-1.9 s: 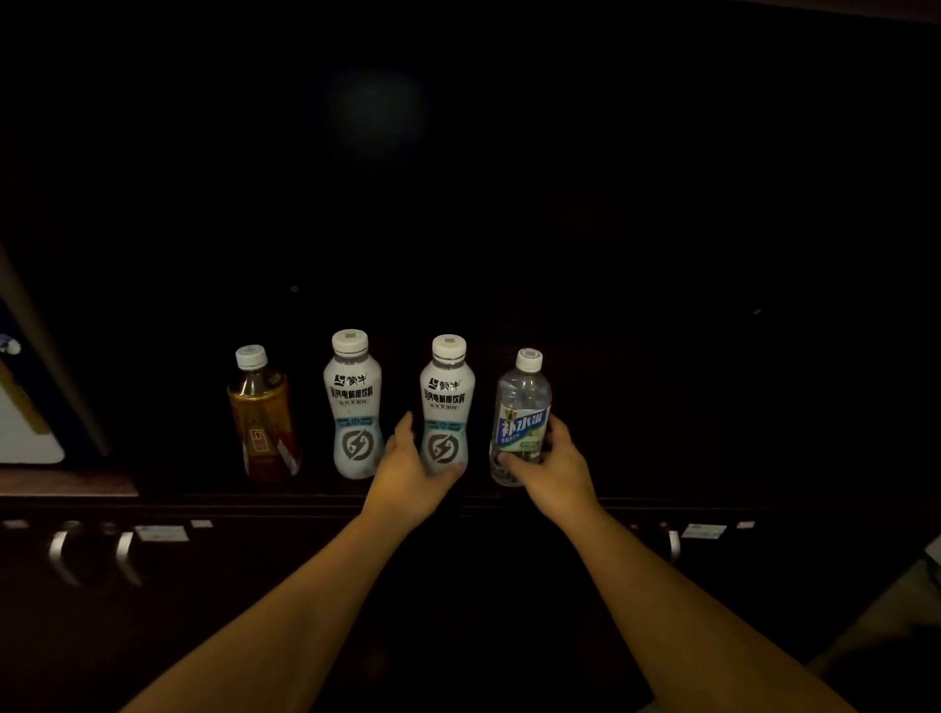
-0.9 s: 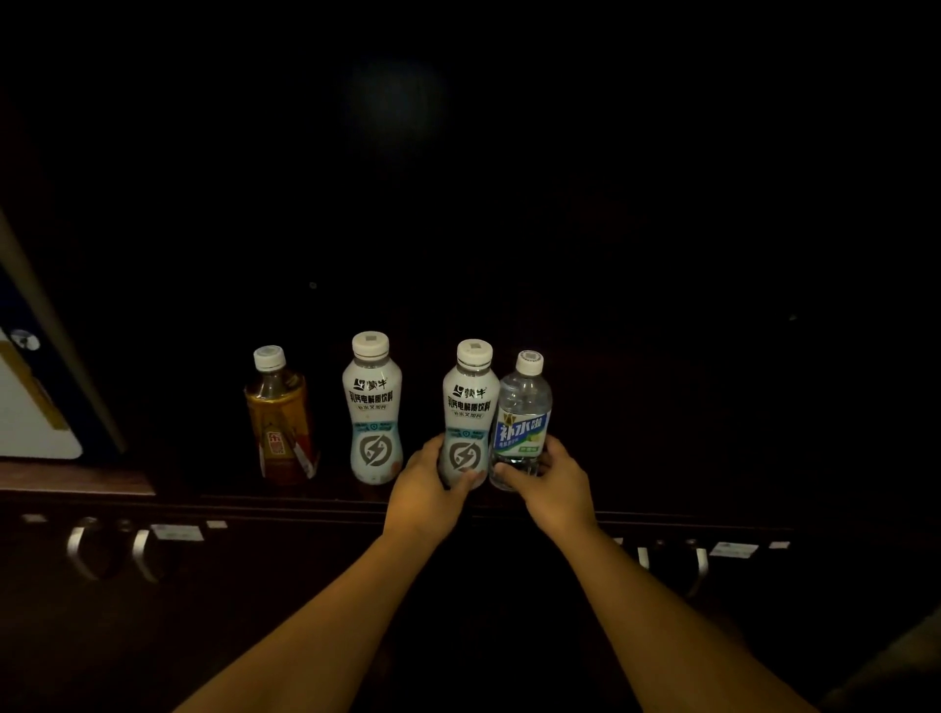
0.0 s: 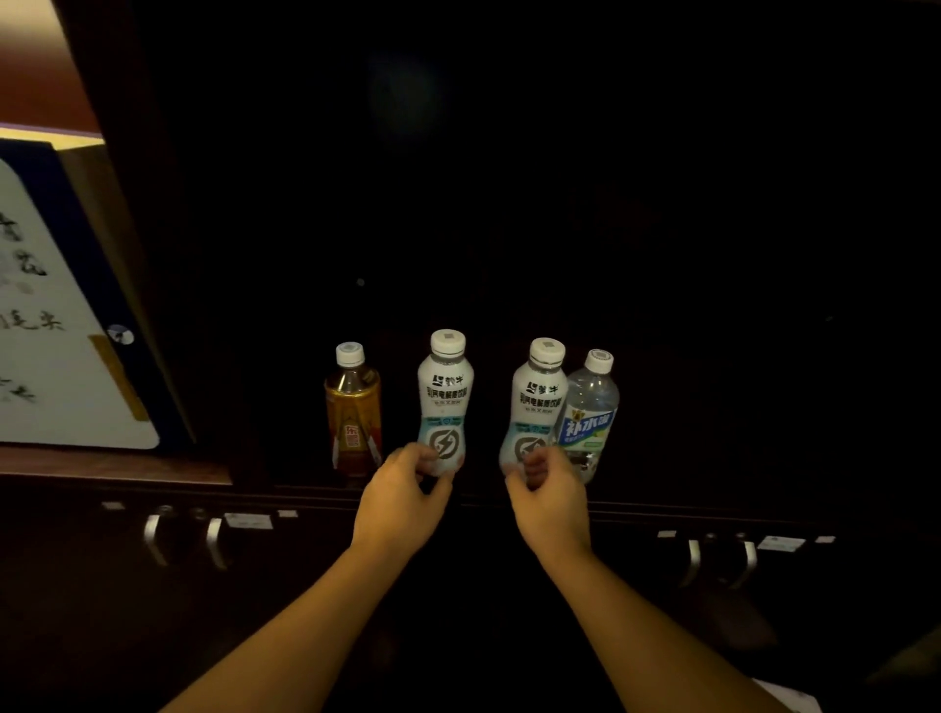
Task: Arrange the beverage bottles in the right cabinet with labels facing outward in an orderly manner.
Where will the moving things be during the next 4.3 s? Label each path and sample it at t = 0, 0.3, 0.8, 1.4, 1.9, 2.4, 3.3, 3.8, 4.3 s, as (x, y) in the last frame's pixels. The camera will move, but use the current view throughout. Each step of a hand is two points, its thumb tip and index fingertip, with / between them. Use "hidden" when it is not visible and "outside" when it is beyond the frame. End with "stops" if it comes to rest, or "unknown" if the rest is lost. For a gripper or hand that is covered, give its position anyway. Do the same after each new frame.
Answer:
amber tea bottle: (353, 413) (353, 413) (355, 411) (375, 409) (390, 409) (388, 408) (393, 408) (408, 407) (415, 406)
white bottle with teal band: (444, 404) (444, 404) (445, 404) (446, 403) (445, 405) (443, 403) (447, 404) (461, 404) (466, 404)
left hand: (451, 474)/(436, 454) (381, 464)/(345, 434) (375, 468)/(332, 421) (392, 460)/(352, 418) (408, 462)/(367, 416) (454, 465)/(367, 409) (461, 461)/(379, 406) (479, 460)/(390, 405) (484, 459)/(397, 406)
right hand: (509, 469)/(525, 466) (445, 466)/(474, 438) (429, 467)/(456, 429) (427, 467)/(456, 430) (433, 465)/(459, 427) (516, 471)/(532, 464) (534, 468)/(580, 431) (524, 466)/(569, 428) (520, 466)/(567, 424)

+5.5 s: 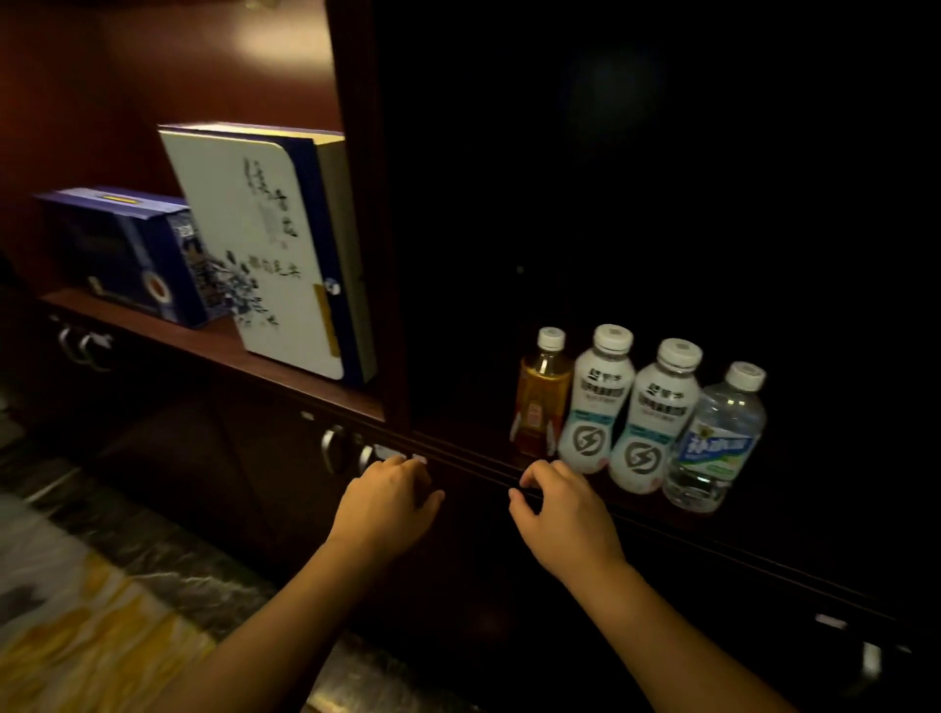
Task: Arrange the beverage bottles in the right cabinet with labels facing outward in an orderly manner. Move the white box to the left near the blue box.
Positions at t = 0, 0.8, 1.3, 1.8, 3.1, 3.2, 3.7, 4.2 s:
white tea gift box with blue flowers: (269, 254) (269, 254) (268, 246) (255, 242) (212, 228) (209, 227) stops
left hand: (445, 490)/(432, 484) (218, 349)/(203, 335) (255, 317)/(208, 253) (260, 310)/(202, 236) (199, 284)/(160, 223) (181, 269)/(154, 219) (157, 249)/(164, 192) (160, 248)/(158, 190)
right hand: (509, 487)/(521, 486) (309, 360)/(342, 341) (307, 328)/(369, 296) (308, 320)/(335, 263) (259, 299)/(284, 247) (258, 299)/(286, 247) (259, 304)/(285, 246) (247, 300)/(276, 244)

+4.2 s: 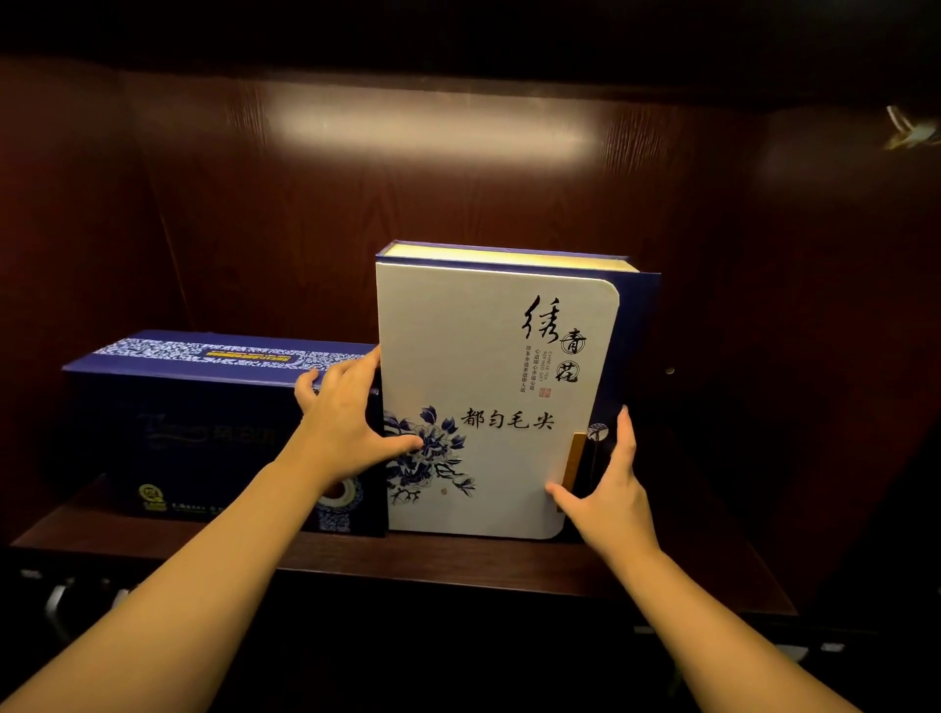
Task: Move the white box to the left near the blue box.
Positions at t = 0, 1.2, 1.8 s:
left hand: (425, 438)/(388, 346) (410, 420)/(384, 358) (409, 446)/(378, 386)
right hand: (545, 486)/(630, 409) (548, 488)/(628, 414) (536, 474)/(600, 404)

